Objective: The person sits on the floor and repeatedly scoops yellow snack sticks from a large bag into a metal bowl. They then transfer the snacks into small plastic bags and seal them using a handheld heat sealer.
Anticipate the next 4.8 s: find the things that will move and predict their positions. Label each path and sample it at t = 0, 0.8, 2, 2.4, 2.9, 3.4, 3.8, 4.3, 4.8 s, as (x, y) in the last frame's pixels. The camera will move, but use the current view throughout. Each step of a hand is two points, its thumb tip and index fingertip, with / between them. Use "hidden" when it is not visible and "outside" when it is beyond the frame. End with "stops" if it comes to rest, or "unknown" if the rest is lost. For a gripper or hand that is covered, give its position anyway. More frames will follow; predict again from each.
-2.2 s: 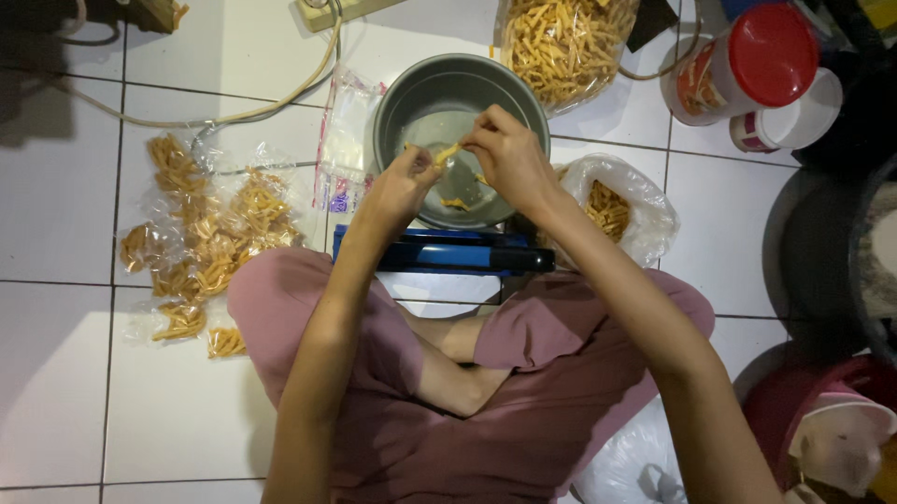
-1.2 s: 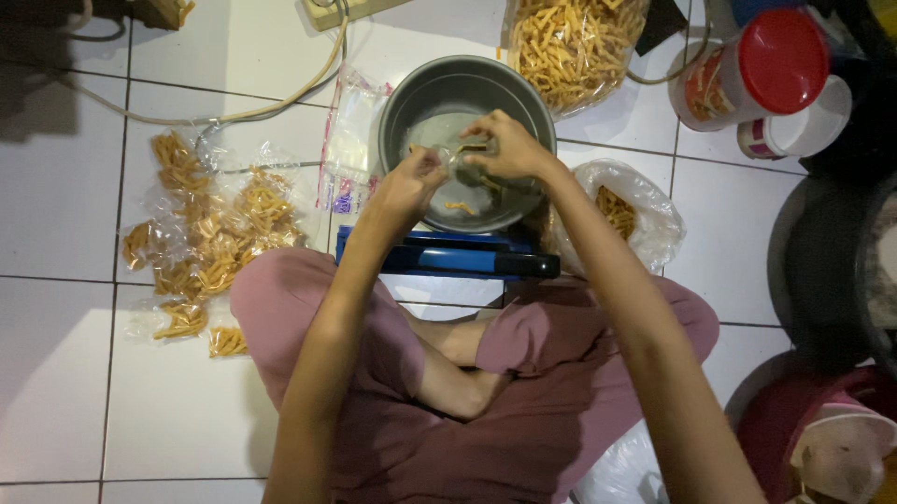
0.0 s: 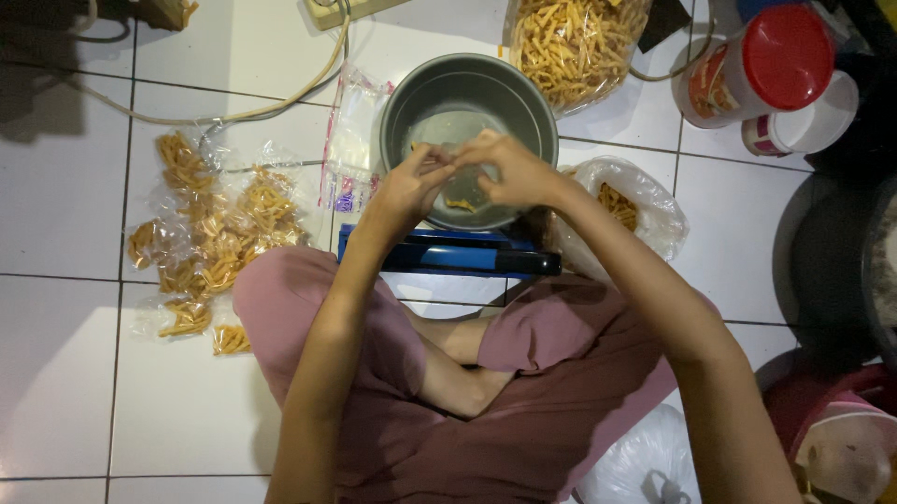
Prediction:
small clear plastic bag: (437, 160) (445, 157) (423, 140) (439, 163) (447, 165) (445, 162) (444, 160) stops
yellow snack stick: (460, 204) (460, 204) (447, 187) (484, 154) (469, 132) hidden hidden hidden hidden
yellow snack stick: hidden hidden hidden hidden (468, 201) (468, 201) (468, 201) (467, 202) (465, 146)
left hand: (451, 179)/(460, 174) (445, 178)/(454, 173) (435, 158)/(442, 150) (443, 183)/(447, 179) (448, 184)/(453, 182) (457, 184)/(463, 182) (444, 181)/(458, 177) (449, 179)/(457, 176) (455, 180)/(459, 175)
right hand: (482, 177)/(454, 171) (464, 142)/(466, 136) (457, 192)/(456, 177) (479, 169)/(479, 158) (479, 114)/(485, 97) (457, 172)/(462, 174) (459, 168)/(454, 165) (470, 204)/(478, 200) (465, 162)/(473, 159)

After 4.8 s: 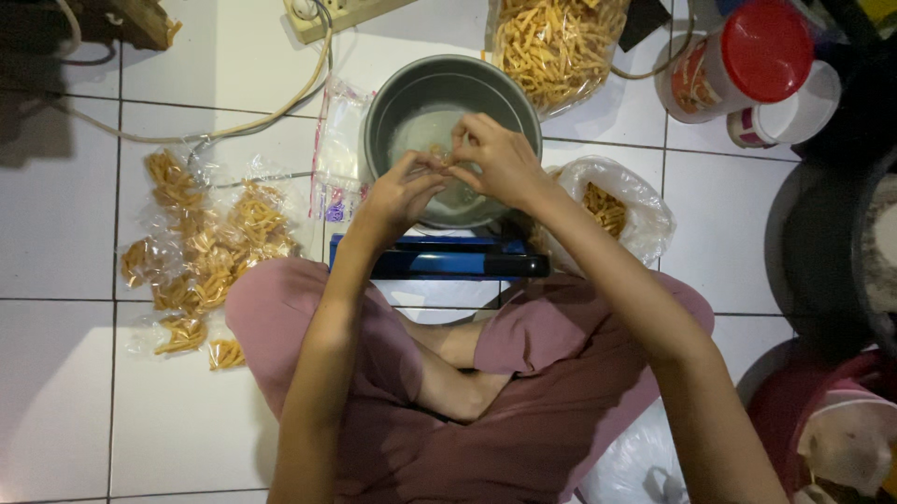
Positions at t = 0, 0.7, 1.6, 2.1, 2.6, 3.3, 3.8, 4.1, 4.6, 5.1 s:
small clear plastic bag: (436, 162) (438, 173) (451, 186) (447, 183) (446, 174) (442, 173) (446, 170) (449, 167) (445, 167) (442, 181)
left hand: (444, 186)/(447, 182) (460, 187)/(456, 162) (455, 181)/(463, 174) (451, 170)/(465, 171) (436, 158)/(451, 128) (430, 152)/(454, 129) (433, 152)/(458, 134) (450, 164)/(450, 154) (442, 148)/(450, 145) (438, 151)/(445, 145)
right hand: (452, 169)/(460, 165) (442, 179)/(461, 162) (464, 183)/(454, 143) (452, 169)/(459, 169) (453, 166)/(460, 149) (466, 182)/(464, 155) (469, 174)/(471, 152) (467, 165)/(475, 150) (443, 181)/(454, 148) (441, 178)/(454, 169)

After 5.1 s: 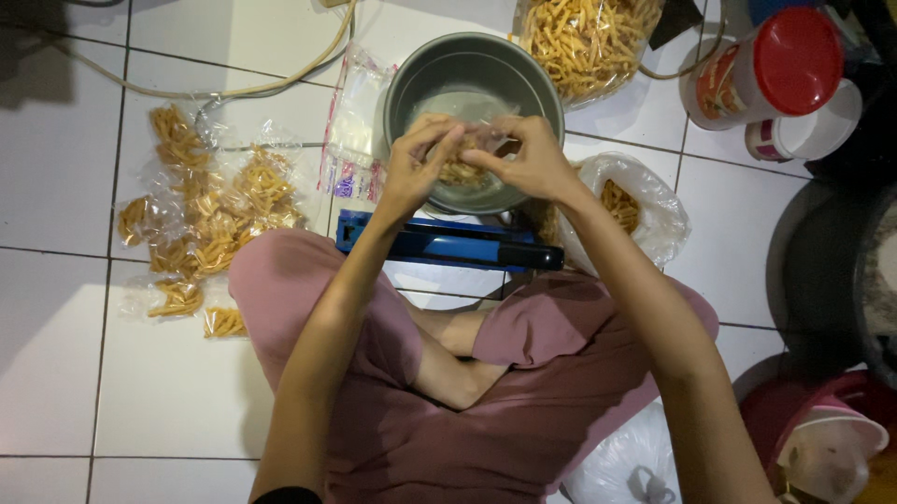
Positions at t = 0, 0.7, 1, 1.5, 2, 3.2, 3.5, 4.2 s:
small clear plastic bag: (462, 162) (462, 166) (460, 168) (464, 161) (464, 164) (473, 169) (475, 229) (451, 331)
left hand: (462, 130)/(470, 125) (467, 136)/(466, 136) (459, 135)/(456, 142) (469, 134)/(467, 128) (491, 183)/(481, 150) (473, 143)/(482, 147) (478, 227)/(476, 229) (472, 336)/(449, 311)
right hand: (462, 160)/(476, 152) (480, 134)/(487, 131) (465, 158)/(494, 84) (474, 145)/(482, 141) (474, 150)/(487, 139) (466, 162)/(475, 132) (475, 231)/(492, 220) (461, 315)/(464, 306)

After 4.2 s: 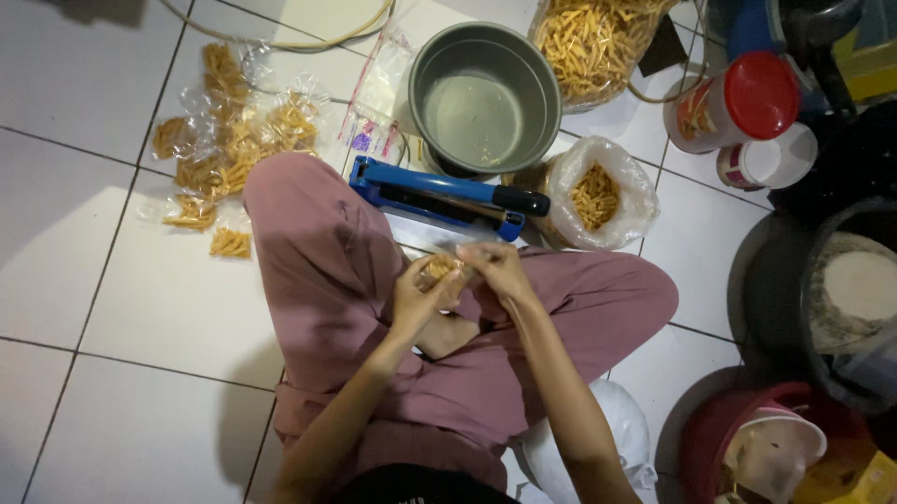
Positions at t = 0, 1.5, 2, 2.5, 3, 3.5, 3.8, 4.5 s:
small clear plastic bag: (443, 269) (409, 222) (407, 213) stops
left hand: (461, 275)/(443, 254) (418, 209)/(409, 216) (420, 202)/(412, 208) (420, 204)/(413, 209) (417, 200)/(410, 208) stops
right hand: (454, 253)/(458, 248) (485, 172)/(508, 186) (500, 186)/(497, 195) (496, 190)/(498, 200) (491, 189)/(496, 192) (495, 187)/(489, 181) (490, 183)/(488, 186) (490, 185)/(488, 190)

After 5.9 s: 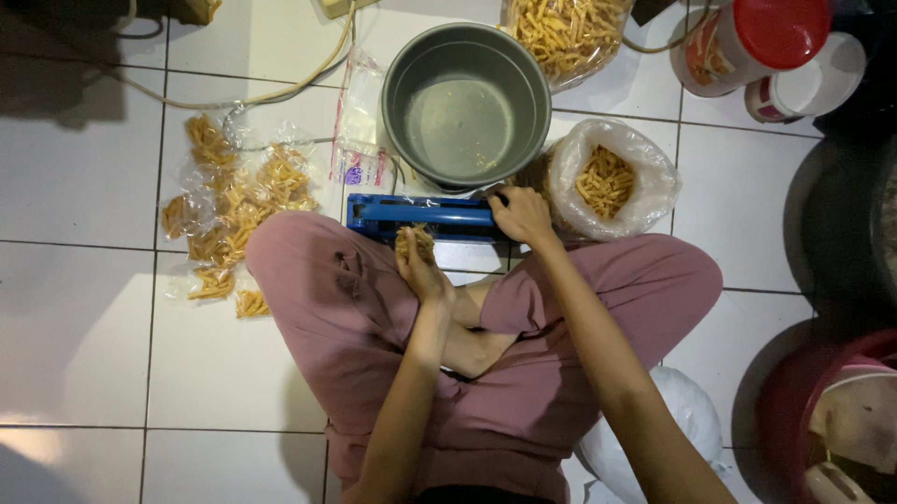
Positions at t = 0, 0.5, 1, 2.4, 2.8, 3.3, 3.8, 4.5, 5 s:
left hand: (408, 228)/(408, 232) (409, 224)/(407, 229) (408, 224)/(407, 230) (424, 233)/(416, 247) stops
right hand: (491, 198)/(494, 200) (493, 201)/(501, 205) (494, 201)/(500, 206) (494, 200)/(506, 202) (493, 200)/(497, 201) (494, 200)/(496, 202) (494, 200)/(499, 204) (497, 197)/(499, 199) (506, 192)/(509, 190)

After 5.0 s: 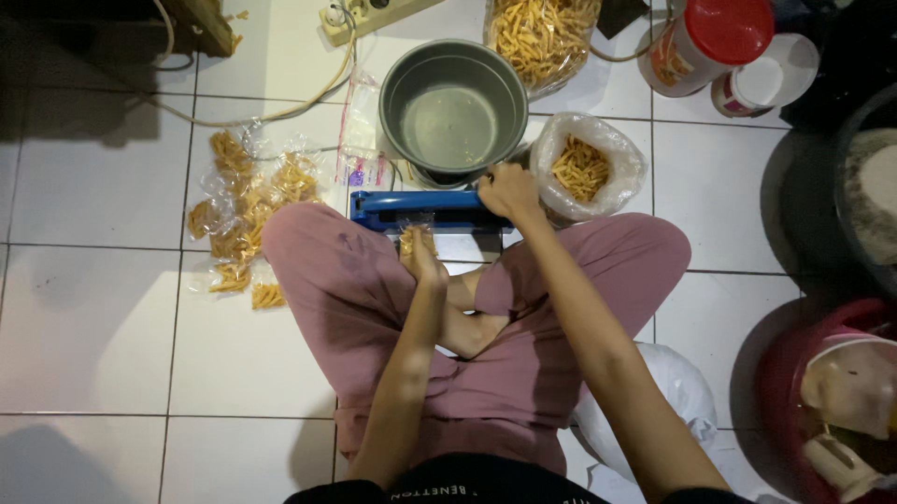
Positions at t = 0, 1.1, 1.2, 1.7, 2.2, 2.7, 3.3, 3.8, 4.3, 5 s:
small clear plastic bag: (415, 239) (245, 198) (250, 200) hidden hidden hidden hidden hidden hidden hidden
handful of yellow snack sticks: hidden hidden hidden hidden hidden (577, 163) (587, 131) (439, 134) stops
small clear plastic bag: hidden hidden hidden hidden hidden hidden hidden hidden (354, 137) (375, 107)
left hand: (422, 222)/(413, 224) (273, 197)/(248, 193) (276, 200)/(246, 191) (325, 121)/(308, 107) (380, 152)/(368, 130) (385, 153)/(376, 128) (363, 153)/(348, 140) (382, 136)/(368, 125) (349, 146)/(344, 146) (377, 88)/(368, 91)
right hand: (485, 178)/(489, 178) (561, 176)/(570, 152) (562, 187)/(573, 144) (555, 183)/(568, 140) (554, 184)/(561, 171) (577, 166)/(582, 154) (593, 130)/(600, 124) (444, 125)/(452, 112) (452, 125)/(450, 112) (399, 117)/(399, 78)

